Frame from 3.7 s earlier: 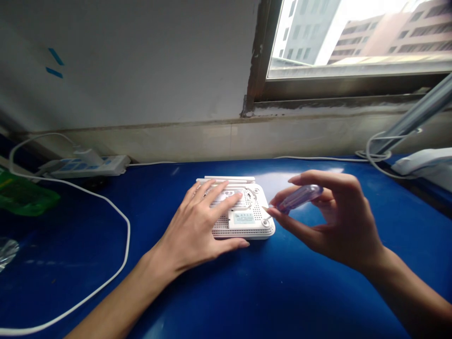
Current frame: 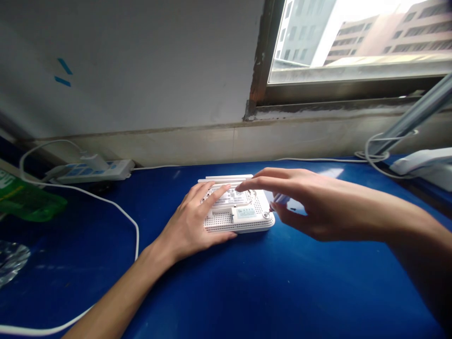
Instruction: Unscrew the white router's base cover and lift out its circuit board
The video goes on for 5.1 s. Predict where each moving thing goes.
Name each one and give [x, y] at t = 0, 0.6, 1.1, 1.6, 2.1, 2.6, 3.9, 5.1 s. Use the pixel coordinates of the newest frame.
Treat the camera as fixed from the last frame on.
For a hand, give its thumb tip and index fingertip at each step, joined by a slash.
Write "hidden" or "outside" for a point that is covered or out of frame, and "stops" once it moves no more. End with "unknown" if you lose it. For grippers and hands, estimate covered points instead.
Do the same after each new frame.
screwdriver with clear purple handle: [280, 200] [279, 195] [277, 193] [278, 197] [275, 198] [275, 195] [301, 182] [277, 200]
right hand: [272, 205]/[239, 189] [264, 202]/[248, 191] [265, 201]/[258, 201] [270, 203]/[239, 186] [267, 208]/[246, 190] [263, 207]/[250, 191] [284, 206]/[287, 183] [263, 204]/[249, 195]

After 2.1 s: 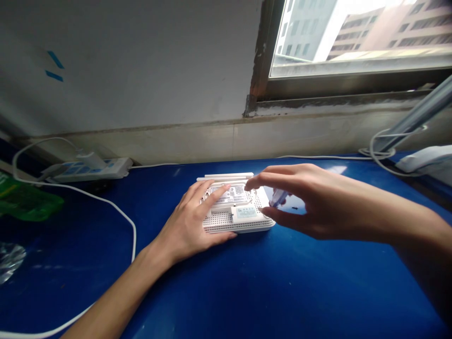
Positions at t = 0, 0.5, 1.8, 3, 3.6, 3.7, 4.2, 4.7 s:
screwdriver with clear purple handle: [277, 198] [277, 194] [304, 181] [278, 199] [275, 196] [277, 196] [276, 194] [302, 185]
right hand: [268, 208]/[246, 189] [263, 206]/[250, 190] [286, 206]/[290, 181] [264, 204]/[249, 195] [267, 206]/[250, 190] [267, 201]/[255, 190] [270, 205]/[260, 179] [286, 202]/[292, 164]

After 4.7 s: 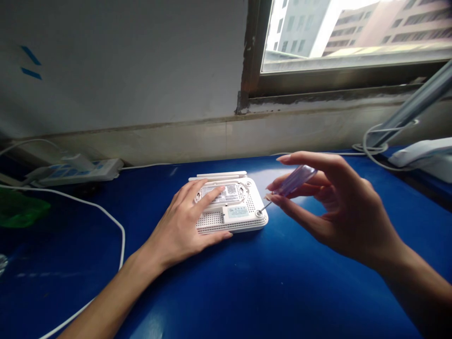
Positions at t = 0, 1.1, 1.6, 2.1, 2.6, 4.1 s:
white router: [224, 204] [218, 203] [218, 203] [224, 205] [205, 199] [210, 194]
screwdriver with clear purple handle: [290, 184] [342, 153] [334, 156] [288, 172] [227, 170] [229, 194]
small dark screw: [259, 213] hidden [293, 204] [293, 204] hidden hidden
left hand: [226, 232]/[223, 188] [279, 197]/[283, 203] [280, 199]/[285, 200] [211, 208]/[218, 196] [198, 210]/[201, 193] [207, 225]/[207, 192]
right hand: [275, 202]/[280, 162] [321, 161]/[340, 132] [314, 165]/[330, 137] [275, 182]/[292, 147] [213, 192]/[227, 159] [224, 203]/[218, 196]

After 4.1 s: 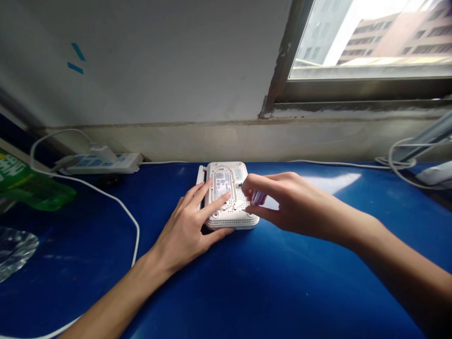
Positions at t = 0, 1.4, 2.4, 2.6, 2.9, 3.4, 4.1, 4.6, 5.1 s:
screwdriver with clear purple handle: [258, 198] [264, 201] [264, 199] [268, 196] [267, 197] [266, 197] [268, 197] [267, 195] [264, 198]
right hand: [251, 206]/[247, 198] [250, 210]/[238, 202] [246, 202]/[233, 190] [253, 195]/[231, 182] [249, 198]/[235, 193] [254, 199]/[231, 187] [250, 196]/[234, 189] [258, 201]/[230, 183] [257, 208]/[230, 190]

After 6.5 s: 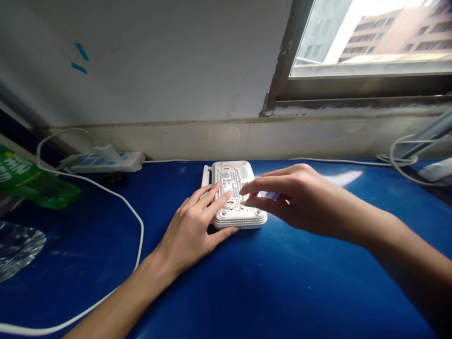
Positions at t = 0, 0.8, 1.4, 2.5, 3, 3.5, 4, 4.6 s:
right hand: [253, 201]/[237, 195] [252, 200]/[240, 195] [255, 194]/[236, 186] [264, 197]/[230, 179] [264, 198]/[230, 175] [266, 200]/[232, 177] [264, 202]/[231, 180] [255, 196]/[238, 189]

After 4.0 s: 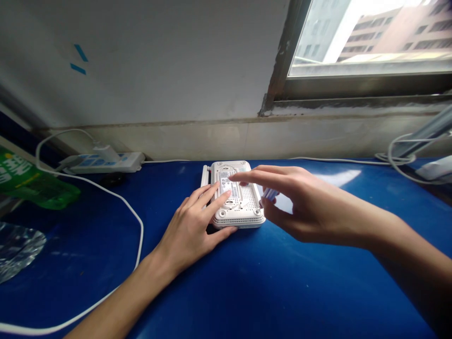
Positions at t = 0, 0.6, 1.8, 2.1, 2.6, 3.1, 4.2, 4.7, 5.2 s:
right hand: [262, 201]/[230, 180] [254, 195]/[237, 189] [260, 200]/[232, 178] [262, 194]/[233, 169] [264, 197]/[232, 181] [266, 199]/[229, 177] [261, 199]/[233, 174] [255, 199]/[236, 186] [254, 196]/[239, 186]

